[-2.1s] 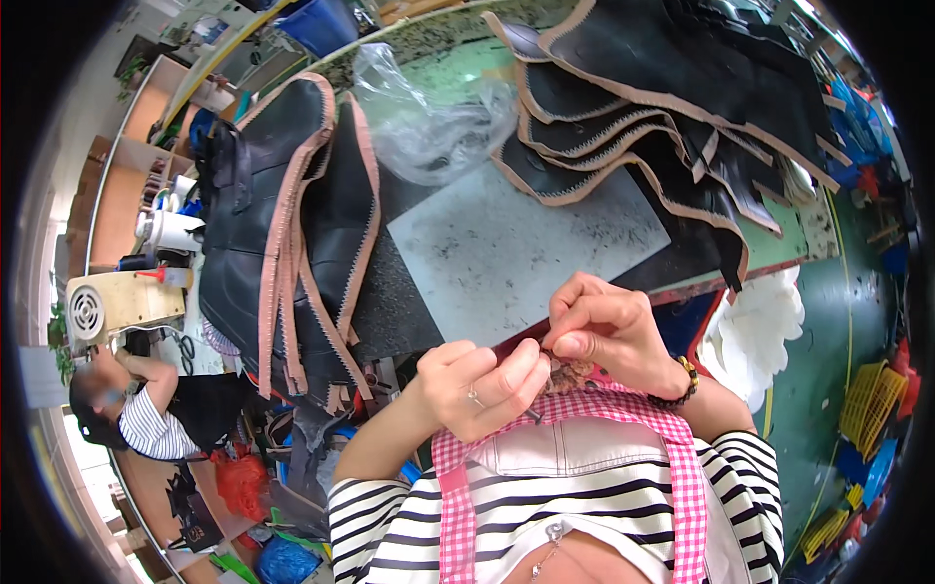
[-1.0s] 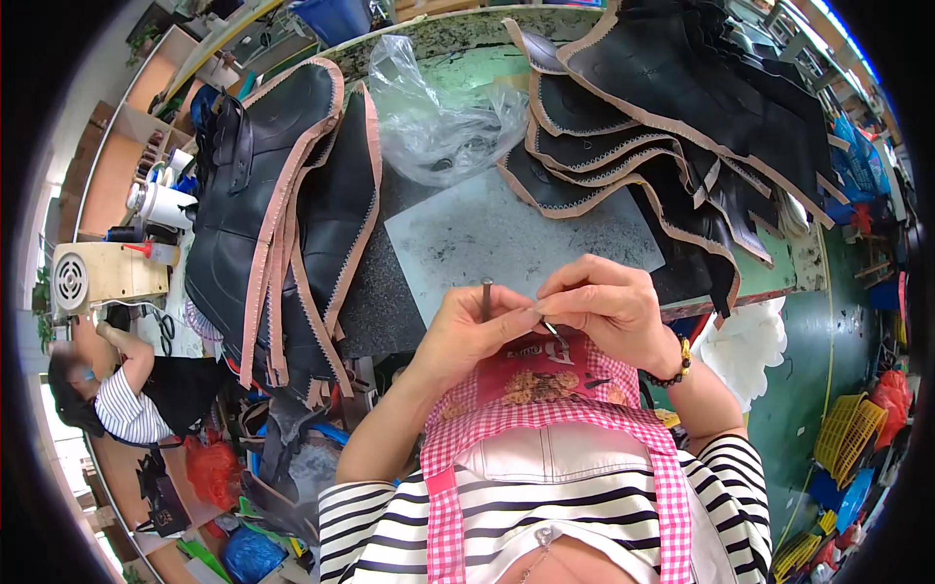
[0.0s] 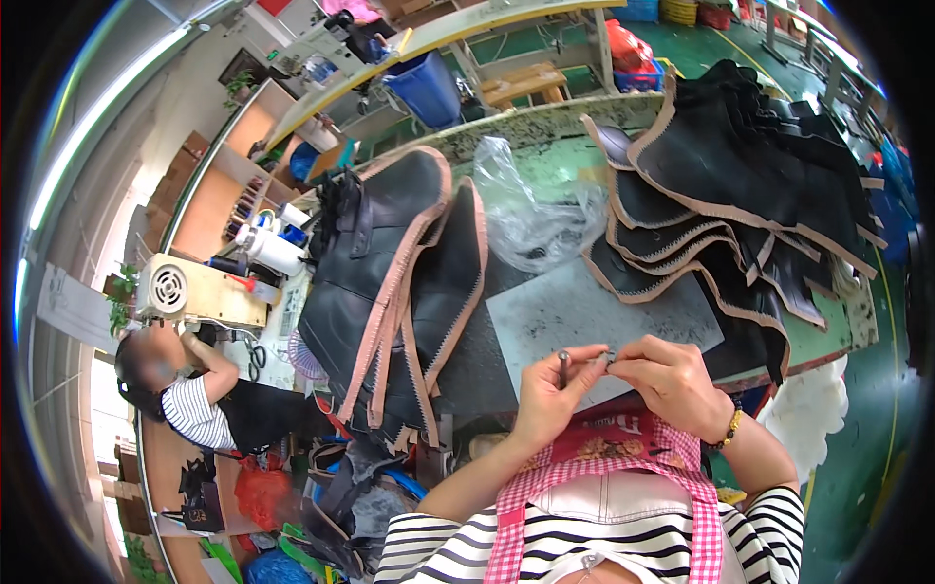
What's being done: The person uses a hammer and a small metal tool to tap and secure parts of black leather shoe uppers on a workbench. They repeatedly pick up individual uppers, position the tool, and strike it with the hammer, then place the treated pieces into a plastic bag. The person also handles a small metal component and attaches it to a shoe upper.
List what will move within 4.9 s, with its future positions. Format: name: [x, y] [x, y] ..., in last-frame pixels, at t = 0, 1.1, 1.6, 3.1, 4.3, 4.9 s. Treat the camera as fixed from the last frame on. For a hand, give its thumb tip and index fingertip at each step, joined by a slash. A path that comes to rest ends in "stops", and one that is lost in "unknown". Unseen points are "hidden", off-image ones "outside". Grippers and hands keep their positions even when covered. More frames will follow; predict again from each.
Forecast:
thin metal punch rod: [562, 369] [571, 367] [647, 302] [652, 312] hidden hidden
small metal buckle: [609, 358] [625, 391] [730, 313] [690, 340] [670, 370] hidden
black leather shoe upper: hidden hidden hidden [683, 325] [687, 315] [696, 295]
left hand: [598, 365]/[601, 348] [613, 372]/[616, 367] [679, 306]/[678, 285] [654, 322]/[661, 284] [652, 366]/[655, 353] [645, 358]/[650, 347]
right hand: [632, 378]/[619, 370] [636, 408]/[623, 387] [738, 331]/[735, 332] [693, 347]/[693, 326] [668, 382]/[677, 366] [669, 379]/[679, 367]

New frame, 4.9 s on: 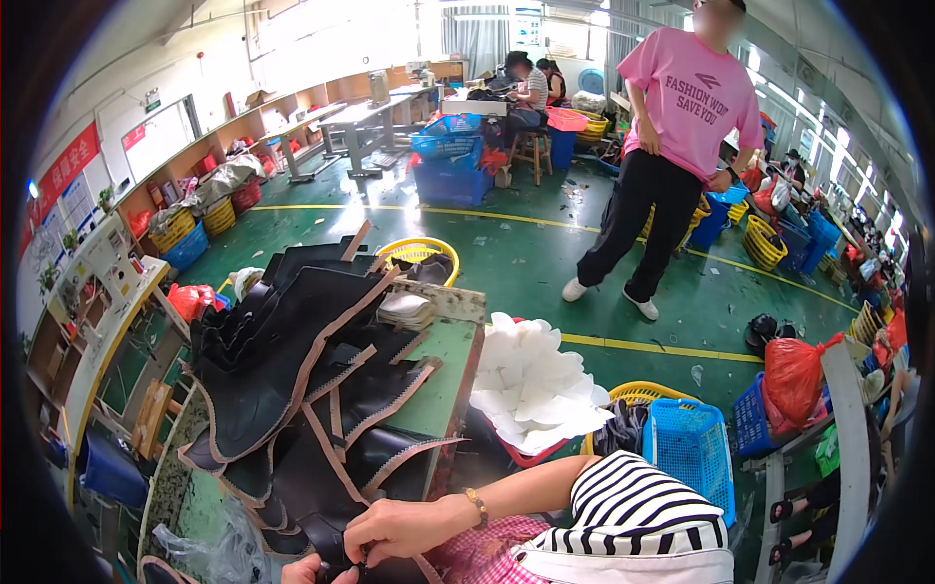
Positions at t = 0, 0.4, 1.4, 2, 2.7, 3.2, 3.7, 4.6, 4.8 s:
thin metal punch rod: hidden hidden hidden [351, 526] [356, 530] [328, 543] stops
small metal buckle: hidden hidden hidden [381, 520] [371, 525] [372, 526] [368, 535] stops
black leather shoe upper: [318, 511] [316, 506] [352, 522] [366, 533] [357, 539] [344, 534] [335, 534] [354, 534] [353, 533]
left hand: [351, 572]/[348, 561] [356, 566]/[342, 549] [364, 536]/[341, 522] [372, 544]/[358, 531] [381, 545]/[353, 537] [352, 541]/[309, 513] [365, 549]/[356, 535] [375, 553]/[318, 536] [376, 560]/[332, 535]
right hand: [373, 566]/[363, 559] [373, 562]/[364, 550] [383, 515]/[376, 508] [389, 515]/[365, 508] [383, 521]/[357, 516] [379, 521]/[365, 519] [374, 536]/[359, 531] [383, 527]/[365, 516] [378, 533]/[357, 520]

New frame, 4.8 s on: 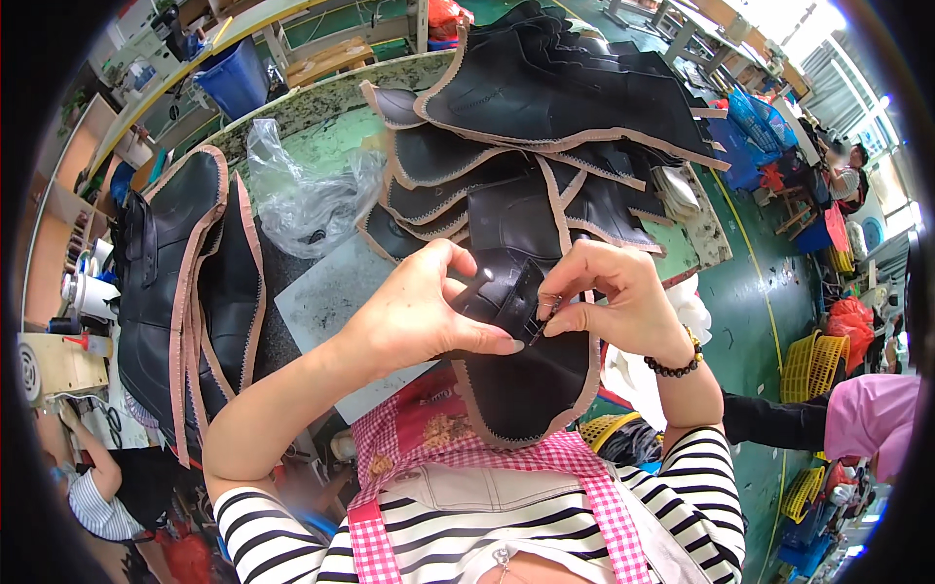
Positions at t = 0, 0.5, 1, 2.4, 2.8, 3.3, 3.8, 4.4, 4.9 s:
thin metal punch rod: [470, 288] [485, 289] [472, 311] [480, 321] [486, 315] [487, 320] [482, 321] [485, 337] [404, 338]
small metal buckle: [538, 324] [543, 321] [544, 336] [554, 336] [553, 334] [553, 339] [548, 340] [547, 344] [492, 362]
black leather shoe upper: [519, 299] [521, 303] [520, 305] [521, 317] [516, 315] [517, 320] [515, 321] [518, 324] [457, 315]
left hand: [508, 345]/[474, 277] [523, 355]/[521, 322] [533, 356]/[462, 348] [535, 378]/[514, 355] [531, 376]/[519, 348] [534, 380]/[507, 361] [528, 384]/[516, 354] [534, 386]/[462, 372] [465, 393]/[435, 368]
right hand: [548, 325]/[550, 295] [555, 324]/[557, 295] [559, 338]/[563, 312] [564, 335]/[560, 331] [565, 327]/[559, 327] [565, 336]/[558, 332] [559, 337]/[558, 331] [552, 343]/[550, 335] [496, 369]/[506, 353]

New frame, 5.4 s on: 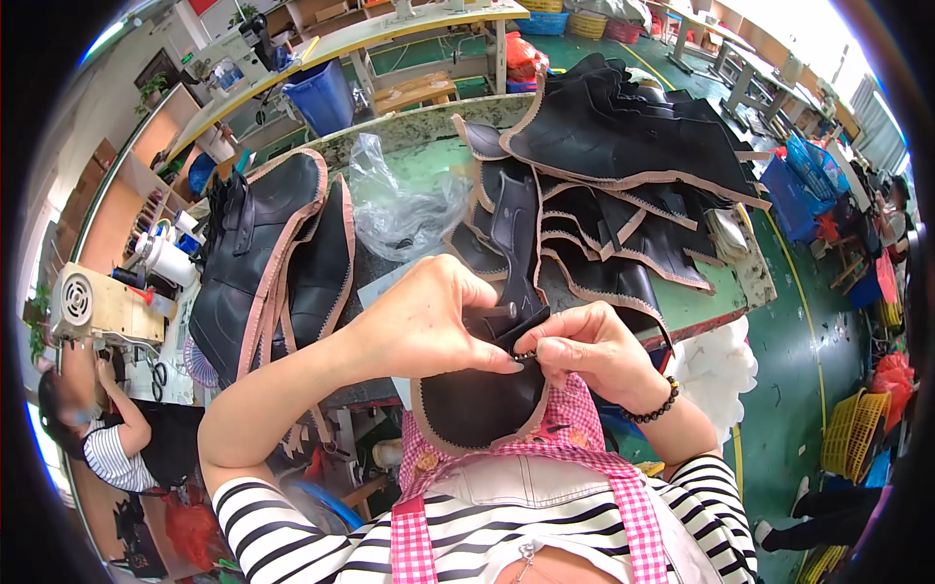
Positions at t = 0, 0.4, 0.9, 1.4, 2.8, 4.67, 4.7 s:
thin metal punch rod: [491, 311] [491, 309] [495, 307] [507, 300] [364, 277] hidden hidden
small metal buckle: [523, 355] [523, 349] [533, 339] [542, 337] [570, 187] hidden hidden
black leather shoe upper: [504, 324] [507, 324] [513, 319] [518, 320] [425, 326] [528, 289] [528, 289]
left hand: [498, 361]/[454, 330] [498, 358]/[450, 325] [503, 355]/[474, 331] [519, 369]/[488, 342] [389, 368]/[417, 319] [589, 240]/[612, 199] [590, 236]/[612, 196]
right hand: [542, 347]/[518, 345] [548, 346]/[524, 335] [540, 347]/[534, 341] [558, 329]/[553, 334] [572, 184]/[558, 203] [633, 276]/[624, 250] [630, 275]/[619, 248]

